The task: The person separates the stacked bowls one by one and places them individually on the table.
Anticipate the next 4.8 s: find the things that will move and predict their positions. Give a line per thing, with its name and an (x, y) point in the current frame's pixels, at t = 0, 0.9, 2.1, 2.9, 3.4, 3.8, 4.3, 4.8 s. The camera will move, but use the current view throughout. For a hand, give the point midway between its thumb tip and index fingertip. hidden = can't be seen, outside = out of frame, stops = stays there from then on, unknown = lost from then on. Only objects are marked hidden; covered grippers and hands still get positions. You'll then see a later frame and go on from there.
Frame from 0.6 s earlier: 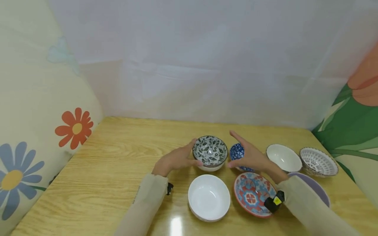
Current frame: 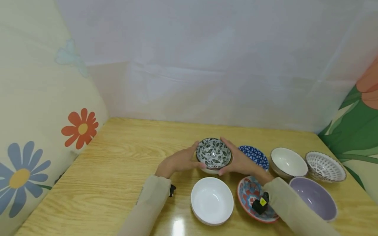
black-and-white leaf-patterned bowl: (214, 154) (216, 152) (306, 162) (353, 188) (363, 200) (360, 205) stops
right hand: (213, 154) (214, 151) (305, 163) (353, 188) (364, 200) (362, 207) (361, 209) unknown

